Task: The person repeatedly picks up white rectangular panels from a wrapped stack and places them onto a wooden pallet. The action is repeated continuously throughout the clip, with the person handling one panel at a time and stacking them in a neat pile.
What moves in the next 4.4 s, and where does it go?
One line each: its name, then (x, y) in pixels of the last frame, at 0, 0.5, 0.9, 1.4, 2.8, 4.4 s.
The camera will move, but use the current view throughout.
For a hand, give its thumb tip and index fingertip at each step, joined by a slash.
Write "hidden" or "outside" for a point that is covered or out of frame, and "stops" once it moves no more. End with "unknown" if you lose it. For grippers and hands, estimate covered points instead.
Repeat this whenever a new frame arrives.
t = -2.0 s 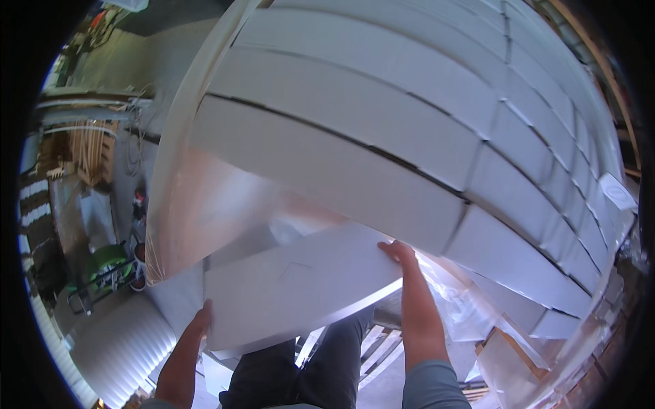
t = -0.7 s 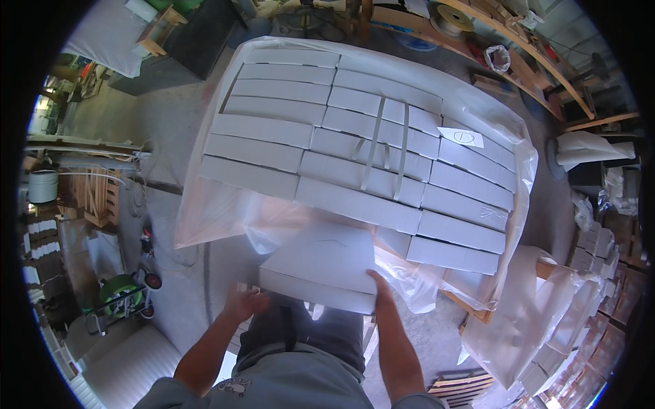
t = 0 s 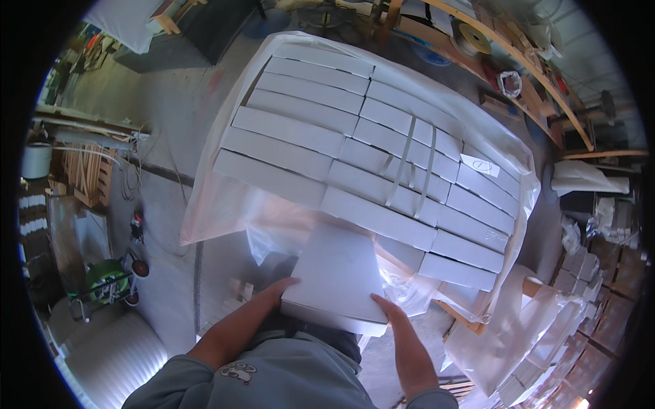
flat white cardboard box: (336, 274) (338, 278) (338, 269) (353, 257) (353, 230) (353, 230)
left hand: (299, 280)/(307, 285) (301, 276)/(309, 281) (301, 263)/(305, 264) (311, 258)/(306, 256) (267, 272)/(266, 276) (315, 375)/(327, 373)
right hand: (373, 292)/(370, 293) (377, 296)/(378, 297) (381, 284)/(378, 289) (387, 292)/(391, 282) (421, 245)/(413, 248) (288, 258)/(296, 259)

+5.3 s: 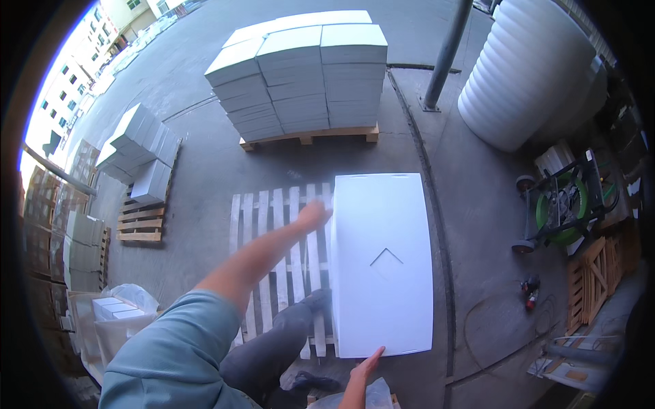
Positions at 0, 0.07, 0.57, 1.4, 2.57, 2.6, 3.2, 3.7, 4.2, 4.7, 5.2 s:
flat white cardboard box: (383, 264) (383, 264) (384, 263) (349, 291) (301, 382) (300, 384) outside outside outside (389, 405) outside
left hand: (327, 219)/(316, 218) (338, 203)/(328, 197) (365, 177)/(353, 177) (300, 223)/(296, 234) (274, 293)/(260, 291) (279, 296)/(264, 292) (334, 369)/(325, 354) (387, 390)/(381, 377) (445, 359)/(437, 345) (457, 361)/(448, 347) (449, 385)/(437, 374)
right hand: (383, 351)/(374, 353) (383, 346)/(373, 348) (383, 347)/(369, 353) (396, 364)/(394, 363) outside outside outside outside outside outside outside

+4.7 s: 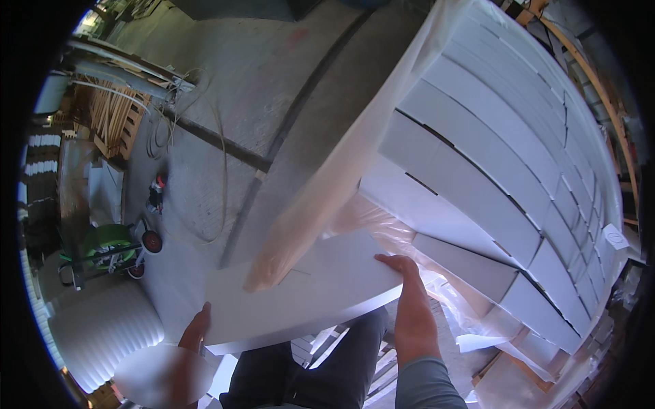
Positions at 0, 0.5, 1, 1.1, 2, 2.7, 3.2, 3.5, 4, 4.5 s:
flat white cardboard box: (302, 289) (313, 295) (334, 309) (341, 316) (382, 317) (375, 316) (357, 309) (360, 295) (363, 284) (381, 275)
left hand: (206, 303)/(215, 311) (211, 310)/(225, 318) (271, 336)/(288, 341) (301, 353)/(309, 356) (339, 318)/(346, 326) (327, 313)/(335, 320) (298, 311)/(310, 315) (307, 295)/(318, 298) (312, 276)/(318, 279) (331, 301)/(336, 317)
right hand: (377, 262)/(384, 267) (399, 283)/(412, 284) (360, 330)/(350, 332) (379, 331)/(368, 332) (417, 336)/(408, 343) (412, 337)/(409, 343) (402, 324)/(397, 328) (407, 312)/(402, 317) (411, 301)/(407, 309) (444, 325)/(427, 318)

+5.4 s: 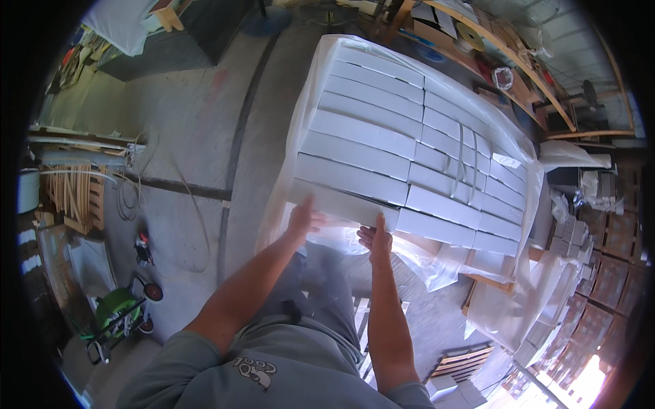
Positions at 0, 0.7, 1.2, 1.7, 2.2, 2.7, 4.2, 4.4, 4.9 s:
flat white cardboard box: (343, 208) (333, 223) (331, 236) (340, 228) (345, 205) (337, 209) stops
left hand: (311, 193)/(318, 210) (300, 225)/(305, 236) (312, 243)/(305, 240) (316, 222)/(310, 212) (326, 179)/(320, 159) (328, 176)/(320, 157) (311, 288)/(301, 279) (322, 291)/(312, 287) (375, 249)/(370, 246)
right hand: (382, 214)/(368, 225) (370, 247)/(364, 244) (366, 269)/(355, 262) (375, 247)/(362, 248) (380, 209)/(366, 213) (356, 297)/(353, 296) (478, 237)/(485, 231) (480, 215)/(493, 209) (481, 218)/(491, 211)

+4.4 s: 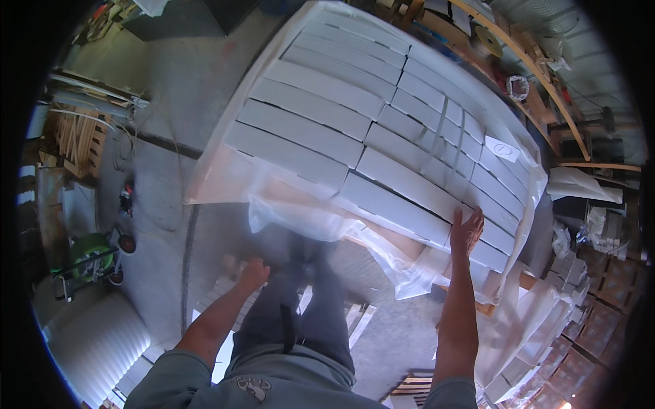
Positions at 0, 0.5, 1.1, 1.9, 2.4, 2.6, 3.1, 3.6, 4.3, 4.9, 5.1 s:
flat white cardboard box: hidden hidden hidden (218, 351) (218, 351) (218, 351) (218, 351) (218, 351) (219, 351) (237, 353) (236, 351)
left hand: (268, 266)/(261, 260) (342, 237)/(338, 233) (325, 268)/(322, 265) (266, 295)/(264, 298) (314, 354)/(316, 356) (317, 359)/(320, 360) (287, 373)/(291, 372) (235, 382)/(238, 383) (220, 380)/(230, 380) (255, 384)/(267, 382) (251, 385)/(258, 377)
right hand: (462, 209)/(480, 205) (463, 213)/(477, 207) (461, 217)/(476, 205) (469, 205)/(483, 202) (462, 186)/(477, 185) (456, 179)/(470, 176) (335, 263)/(337, 253) (245, 314)/(239, 298) (235, 307)/(243, 293) (232, 298)/(242, 290) (236, 295)/(244, 287)

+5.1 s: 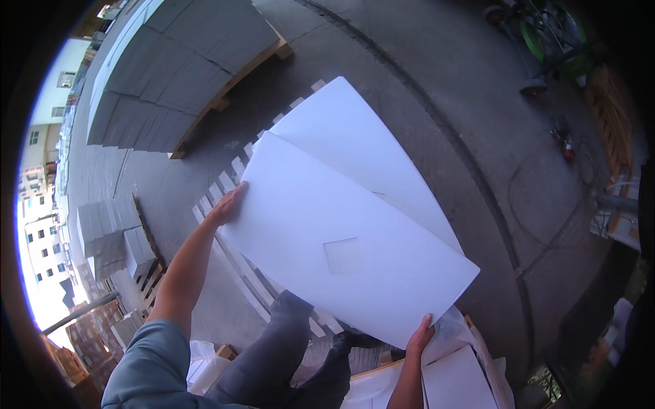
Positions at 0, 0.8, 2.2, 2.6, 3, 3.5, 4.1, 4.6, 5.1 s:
flat white cardboard box: (345, 245) (332, 318) outside (380, 395) outside (371, 399) (364, 384) (379, 392) (373, 386)
left hand: (242, 182)/(253, 191) (230, 251)/(233, 255) (416, 358)/(411, 342) (454, 341)/(445, 320) (442, 381)/(433, 366) (437, 369)/(429, 354) (431, 360)/(422, 343) (436, 357)/(425, 342) (439, 352)/(431, 335)
right hand: (428, 315)/(424, 314) (424, 350)/(415, 354) outside outside/(324, 406) outside outside/(331, 402) (329, 395)/(316, 387) (363, 405)/(354, 400) (347, 400)/(339, 395)

